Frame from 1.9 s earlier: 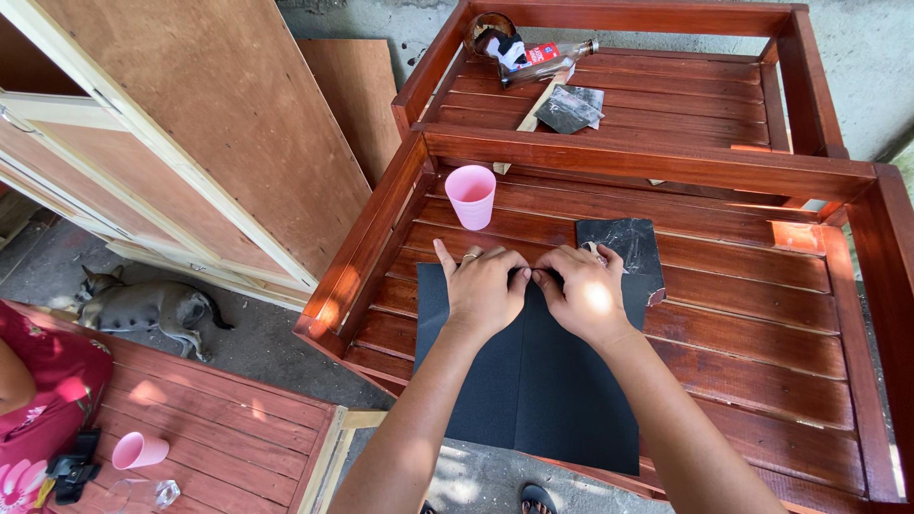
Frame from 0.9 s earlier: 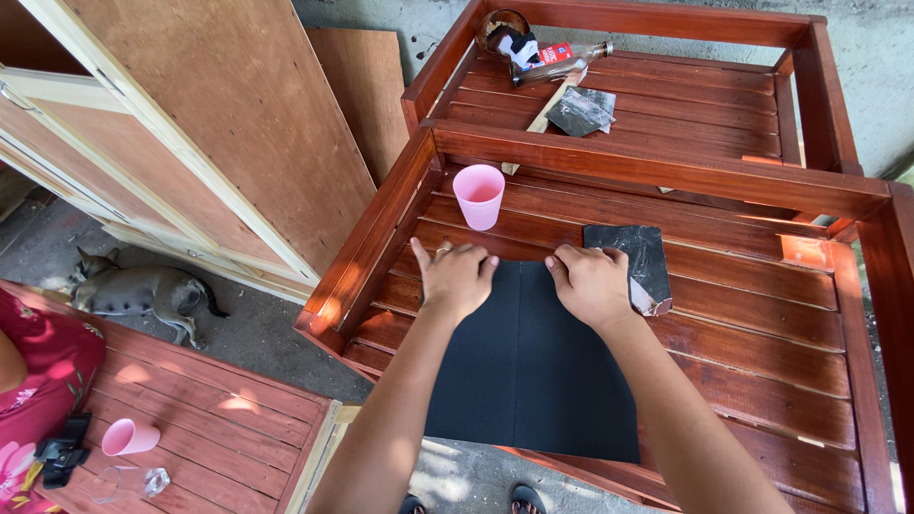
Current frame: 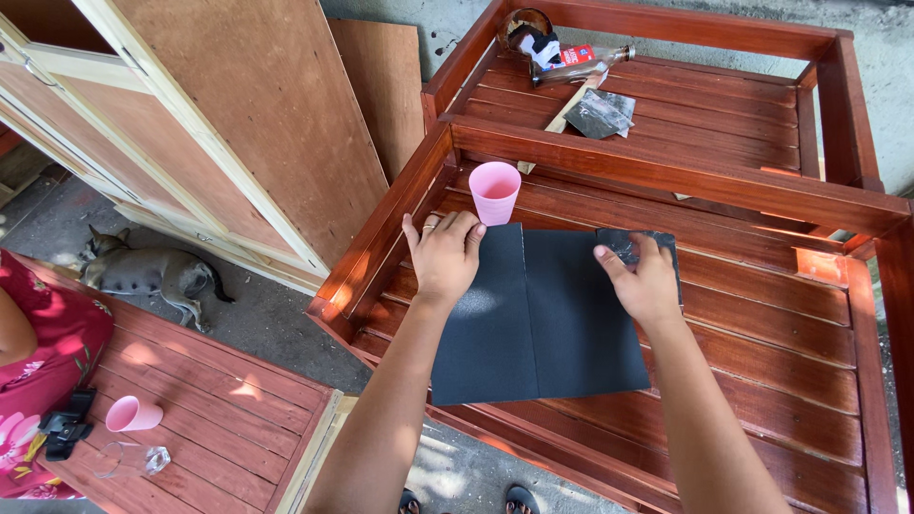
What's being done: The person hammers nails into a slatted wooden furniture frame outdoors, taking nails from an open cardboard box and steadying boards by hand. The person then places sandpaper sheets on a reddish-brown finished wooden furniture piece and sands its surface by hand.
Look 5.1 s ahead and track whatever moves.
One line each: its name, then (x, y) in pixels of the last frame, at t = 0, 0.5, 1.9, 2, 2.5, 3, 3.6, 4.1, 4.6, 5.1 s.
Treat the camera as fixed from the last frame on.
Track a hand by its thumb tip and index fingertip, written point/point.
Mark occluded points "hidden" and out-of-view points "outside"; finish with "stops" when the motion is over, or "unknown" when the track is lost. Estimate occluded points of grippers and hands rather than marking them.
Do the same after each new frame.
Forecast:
black sandpaper half-sheet: (484, 320) (479, 293) (482, 240) (485, 241) (447, 232) (523, 280) (568, 306) (559, 262) (561, 292) (552, 309)
black sandpaper half-sheet: (586, 314) (583, 275) (620, 254) (624, 258) (655, 257) (730, 321) stops
left hand: (482, 223)/(475, 227) (464, 216)/(439, 200) (453, 223)/(456, 225) (455, 234)/(455, 229) (415, 238)/(406, 247) (478, 265)/(477, 273) (520, 274)/(518, 280) (504, 293)/(503, 275) (484, 275)/(518, 270) (555, 290)/(537, 275)
right hand: (598, 249)/(634, 235) (606, 254)/(600, 252) (659, 232)/(645, 237) (653, 242)/(646, 244) (702, 257)/(696, 264) (774, 310)/(798, 324) (625, 270)/(630, 254) (665, 274)/(649, 263) (627, 267)/(597, 267) (572, 275)/(577, 279)

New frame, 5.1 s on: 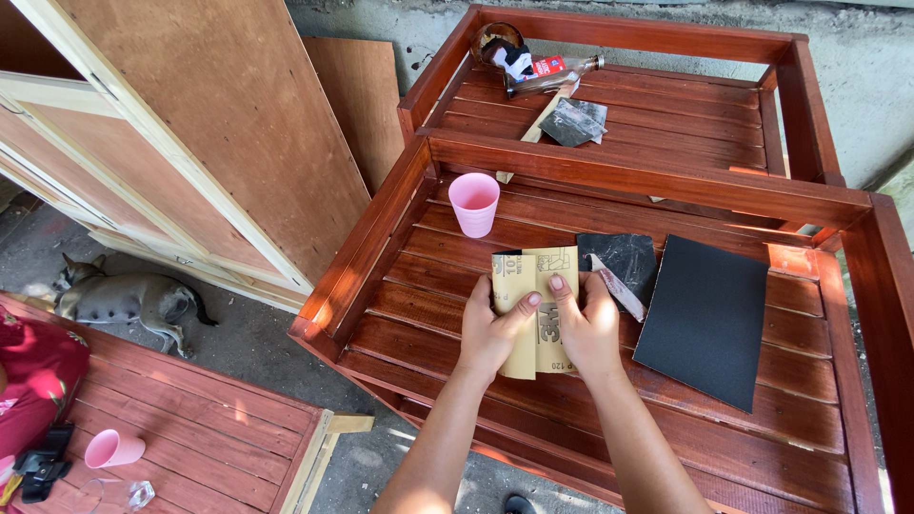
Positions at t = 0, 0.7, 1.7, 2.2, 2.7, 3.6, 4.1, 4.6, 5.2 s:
black sandpaper half-sheet: (537, 311) (537, 312) (502, 302) (492, 294) (494, 297) (499, 297) (503, 299) (504, 300) (495, 297)
left hand: (538, 293)/(520, 278) (534, 294)/(513, 277) (487, 340)/(441, 311) (470, 335)/(450, 347) (472, 333)/(448, 345) (489, 355)/(479, 320) (489, 354)/(487, 323) (487, 352)/(487, 324) (483, 323)/(470, 326)
right hand: (554, 277)/(559, 281) (584, 282)/(563, 282) (532, 356)/(537, 344) (511, 326)/(514, 307) (503, 347)/(500, 312) (504, 348)/(505, 315) (504, 349)/(518, 315) (501, 357)/(520, 316) (533, 321)/(528, 314)

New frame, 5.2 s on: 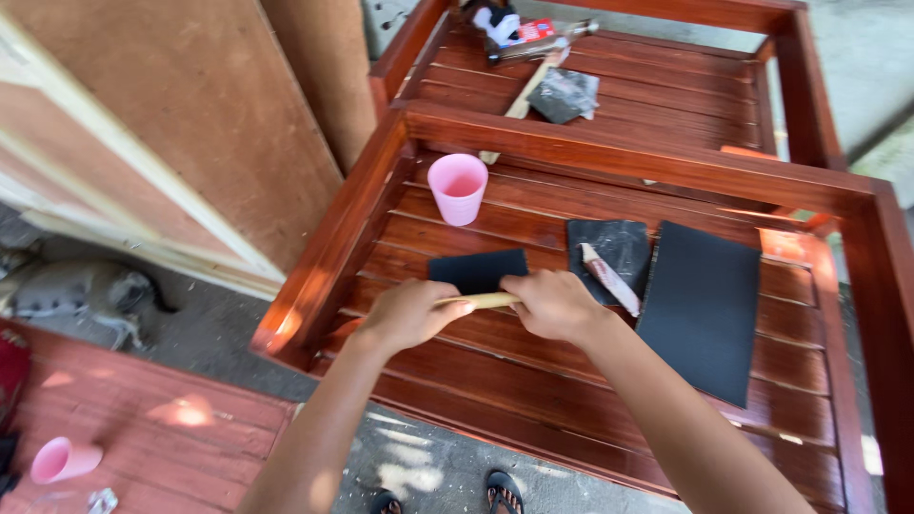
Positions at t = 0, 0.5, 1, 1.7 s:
black sandpaper half-sheet: (480, 281) (483, 317) (535, 314) (436, 291)
left hand: (469, 310)/(455, 312) (476, 300)/(470, 295) (525, 307)/(532, 285) (457, 338)/(461, 313)
right hand: (519, 305)/(514, 298) (516, 321)/(523, 309) (555, 302)/(555, 295) (458, 216)/(466, 140)

